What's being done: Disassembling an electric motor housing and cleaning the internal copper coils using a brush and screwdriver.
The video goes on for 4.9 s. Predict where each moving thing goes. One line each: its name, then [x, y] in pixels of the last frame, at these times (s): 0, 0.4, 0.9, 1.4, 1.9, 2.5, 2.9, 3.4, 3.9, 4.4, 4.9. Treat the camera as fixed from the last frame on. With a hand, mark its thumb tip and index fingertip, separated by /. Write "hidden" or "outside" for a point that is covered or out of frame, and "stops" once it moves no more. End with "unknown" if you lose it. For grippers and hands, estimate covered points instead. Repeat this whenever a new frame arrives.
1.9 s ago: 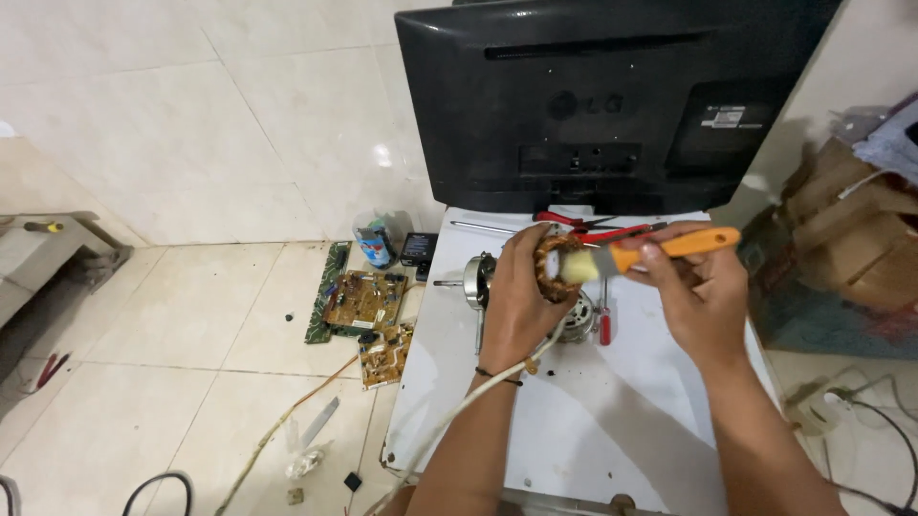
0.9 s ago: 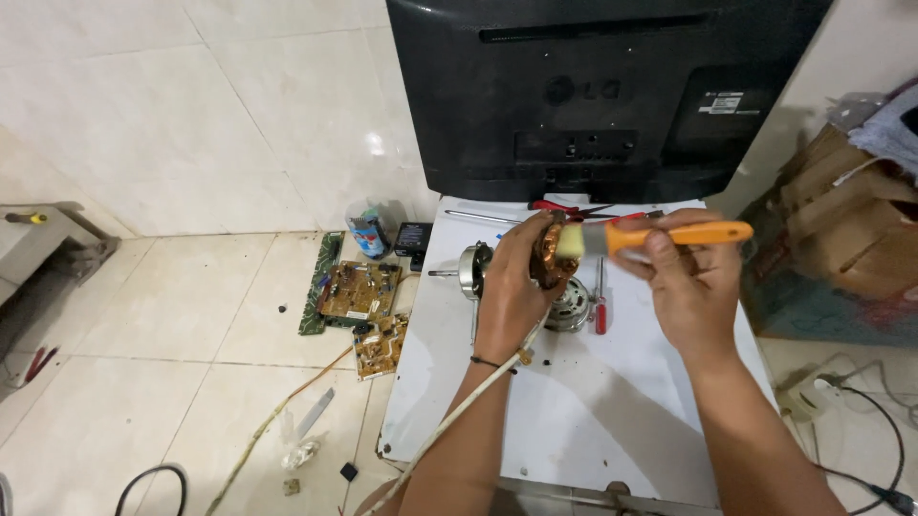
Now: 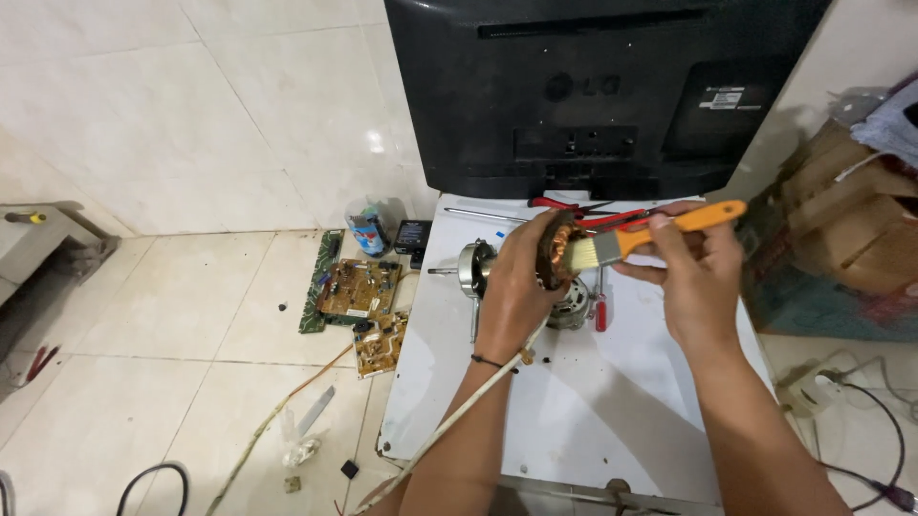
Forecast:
orange-handled paintbrush: [653, 232] [641, 238] [658, 232] [668, 226] [674, 223] [653, 236] [634, 255] [633, 260] [646, 243] [663, 232] [649, 240]
motor stator with copper coils: [556, 249] [550, 249] [553, 251] [558, 251] [554, 249] [534, 241] stops
white sleeved cable: [466, 403] [464, 404] [466, 402] [461, 413] [464, 404] [458, 396] [460, 394] [463, 399] [461, 396] [441, 374] [430, 361]
left hand: [569, 280]/[552, 210] [568, 276]/[538, 205] [564, 282]/[544, 213] [556, 281]/[554, 214] [564, 283]/[546, 213] [561, 267]/[508, 199] [563, 274]/[515, 201] [556, 268]/[500, 204] [564, 268]/[507, 202] [554, 262]/[521, 214] [527, 240]/[519, 221]
right hand: [666, 221]/[672, 212] [634, 239]/[641, 228] [659, 234]/[665, 221] [664, 230]/[677, 217] [675, 221]/[688, 211] [648, 234]/[649, 227] [623, 252]/[625, 241] [618, 265]/[621, 259] [636, 237]/[635, 229] [674, 229]/[684, 212] [663, 236]/[674, 219]

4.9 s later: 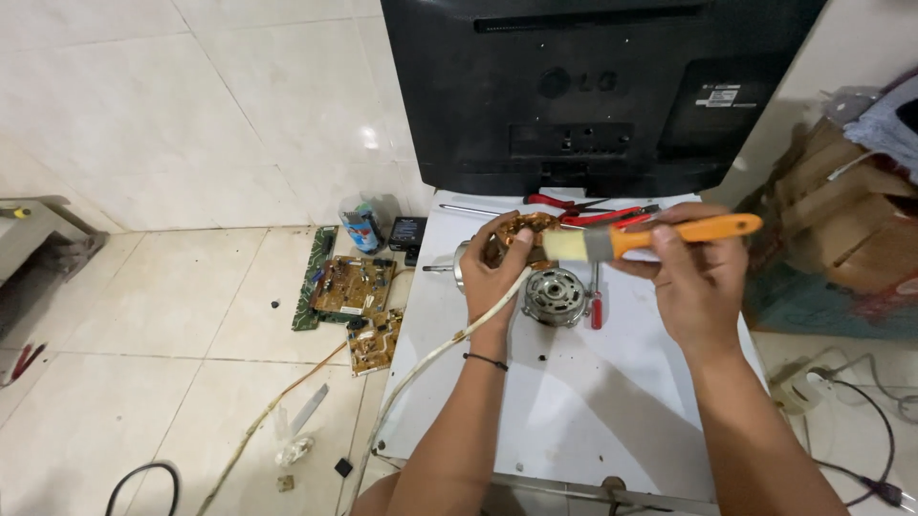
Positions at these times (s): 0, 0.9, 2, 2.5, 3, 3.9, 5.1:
orange-handled paintbrush: [648, 236] [661, 224] [643, 237] [639, 235] [648, 235] [638, 240] [626, 267]
motor stator with copper coils: [528, 239] [533, 254] [555, 284] [559, 293] [555, 289] [559, 293] [545, 255]
white sleeved cable: [427, 358] [431, 304] [443, 317] [447, 320] stops
left hand: [526, 236]/[518, 217] [503, 225]/[532, 207] [538, 244]/[558, 231] [543, 252]/[561, 242] [541, 247]/[555, 241] [534, 254]/[537, 223] [509, 239]/[524, 209]
right hand: [662, 232]/[673, 216] [678, 216]/[681, 206] [666, 220]/[666, 204] [657, 223]/[661, 209] [658, 225]/[667, 209] [655, 228]/[662, 215] [595, 250]/[591, 267]

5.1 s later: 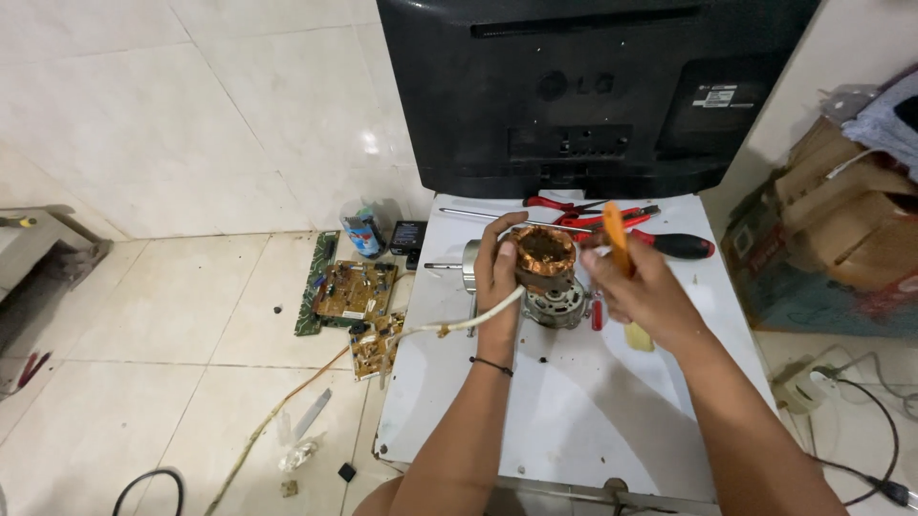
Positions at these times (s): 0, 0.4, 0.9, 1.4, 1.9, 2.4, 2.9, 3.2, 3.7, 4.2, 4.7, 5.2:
orange-handled paintbrush: [624, 268] [611, 277] [672, 252] [654, 257] [639, 264] [635, 266] [631, 265] [631, 263] [625, 261] [624, 262] [632, 262] [634, 259]
motor stator with copper coils: [544, 257] [556, 252] [627, 210] [593, 228] [567, 242] [562, 244] [576, 244] [578, 244] [578, 241] [576, 242] [568, 239] [559, 243]
white sleeved cable: [445, 328] [461, 333] [500, 269] [465, 251] [448, 263] [443, 263] [449, 283] [451, 284] [452, 285] [451, 285] [457, 275] [461, 264]
left hand: [508, 241]/[523, 211] [534, 248]/[530, 205] [565, 262]/[572, 268] [576, 253]/[542, 203] [557, 261]/[535, 212] [551, 263]/[532, 210] [559, 263]/[537, 204] [564, 268]/[539, 202] [567, 269]/[539, 203] [562, 268]/[534, 203] [547, 266]/[532, 200] [567, 255]/[540, 205]
right hand: [593, 251]/[589, 268] [582, 255]/[585, 280] [633, 229]/[640, 208] [598, 263]/[626, 201] [575, 276]/[596, 207] [573, 278]/[593, 214] [592, 264]/[605, 212] [595, 267]/[606, 214] [593, 261]/[602, 210] [591, 264]/[600, 213] [575, 273]/[598, 217] [566, 283]/[577, 243]

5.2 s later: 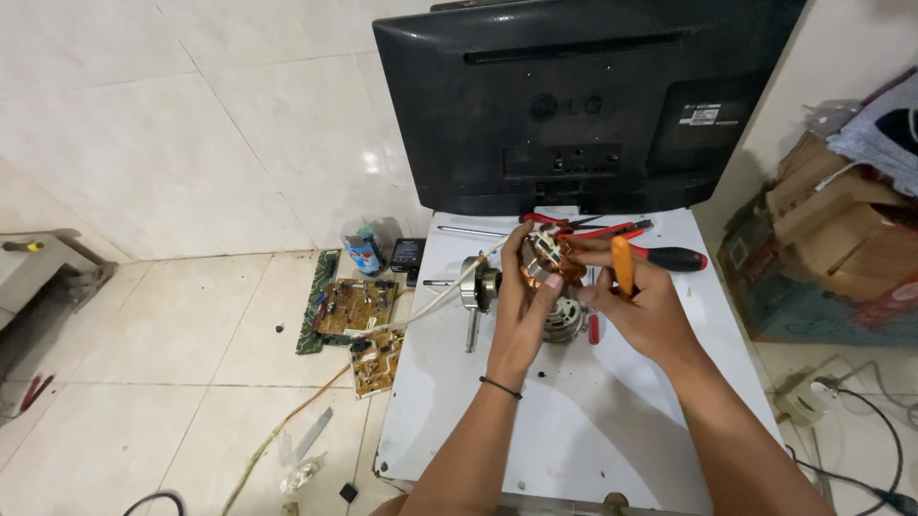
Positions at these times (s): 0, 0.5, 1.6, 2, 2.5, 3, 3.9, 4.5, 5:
orange-handled paintbrush: [624, 274] [620, 278] [650, 246] [637, 253] [634, 256] [632, 259] [624, 292] [641, 296] [647, 296]
motor stator with copper coils: [551, 259] [555, 272] [541, 278] [536, 280] [525, 278] [523, 286] [548, 310] [546, 313] [545, 318]
white sleeved cable: [456, 282] [464, 279] [464, 265] [463, 265] [459, 264] [462, 263] [486, 278] [502, 271] [502, 271]
left hand: [558, 272]/[531, 223] [575, 285]/[536, 224] [516, 265]/[529, 243] [525, 273]/[530, 244] [492, 267]/[522, 235] [474, 261]/[514, 237] [515, 300]/[558, 269] [513, 307]/[556, 272] [518, 314]/[559, 274]
right hand: [559, 299]/[569, 259] [584, 289]/[577, 269] [645, 240]/[656, 238] [640, 242]/[648, 235] [632, 250]/[637, 242] [629, 253]/[630, 245] [573, 309]/[570, 286] [581, 315]/[580, 304] [587, 319]/[584, 308]

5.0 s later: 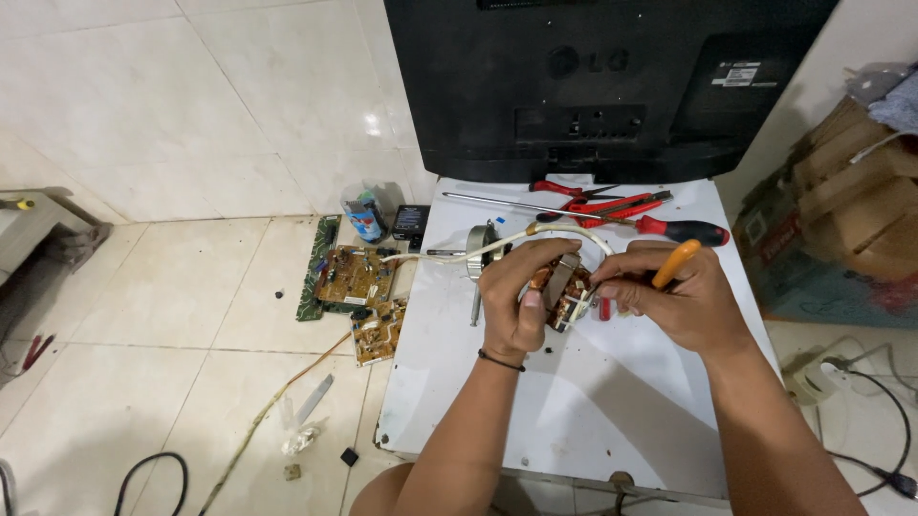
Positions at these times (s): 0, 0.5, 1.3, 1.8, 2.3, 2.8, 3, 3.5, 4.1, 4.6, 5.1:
orange-handled paintbrush: [671, 268] [670, 266] [666, 260] [690, 250] [683, 252] [682, 248] [748, 233] [751, 241] [777, 234] [749, 233] [746, 235]
motor stator with copper coils: [561, 290] [566, 292] [565, 283] [559, 284] [560, 285] [559, 287] [549, 283] [538, 279] stops
white sleeved cable: [514, 238] [512, 244] [514, 240] [507, 248] [497, 253] [502, 252] [565, 225] [585, 213] [607, 210] [595, 205] [591, 210]
left hand: [532, 284]/[578, 242] [542, 292]/[583, 247] [532, 274]/[577, 241] [524, 269]/[575, 238] [525, 266]/[581, 239] [531, 249]/[581, 239] [516, 253]/[571, 234] [504, 241]/[567, 229] [496, 238]/[559, 223] stops
right hand: [604, 291]/[601, 279] [603, 282]/[602, 273] [602, 270]/[602, 259] [633, 241]/[635, 233] [630, 240]/[629, 233] [645, 221]/[647, 212] [713, 198]/[713, 196] [733, 196]/[725, 180] [742, 194]/[768, 173] [712, 208]/[721, 189] [707, 210]/[717, 192]

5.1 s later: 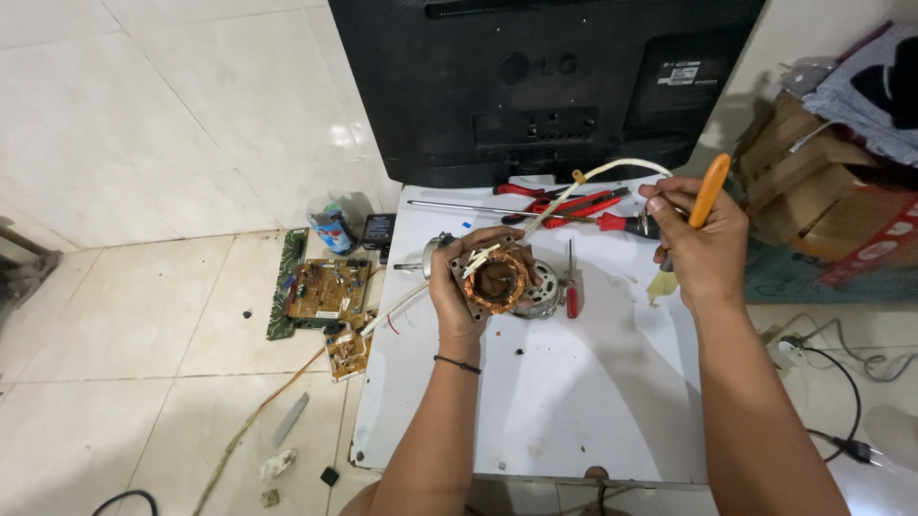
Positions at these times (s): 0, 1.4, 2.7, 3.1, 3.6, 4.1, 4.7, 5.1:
orange-handled paintbrush: [691, 226] [594, 262] [616, 273] [625, 276] [617, 275] stops
motor stator with copper coils: [495, 278] [520, 278] [526, 305] [532, 315] [526, 303] [523, 298] [514, 283] [517, 282]
white sleeved cable: [548, 211] [433, 292] [447, 283] [464, 275] [447, 282] [430, 291] stops
left hand: [457, 242]/[515, 224] [487, 248]/[529, 230] [491, 310]/[537, 255] [500, 331]/[541, 271] [494, 316]/[535, 259] [488, 299]/[529, 247] [482, 281]/[516, 235] [486, 278]/[519, 233]
right hand: [654, 204]/[662, 187] [550, 277]/[550, 239] [562, 294]/[562, 279] [568, 300]/[570, 292] [558, 308]/[558, 278] [559, 304]/[556, 284] [553, 299]/[555, 268] [550, 294]/[559, 276]

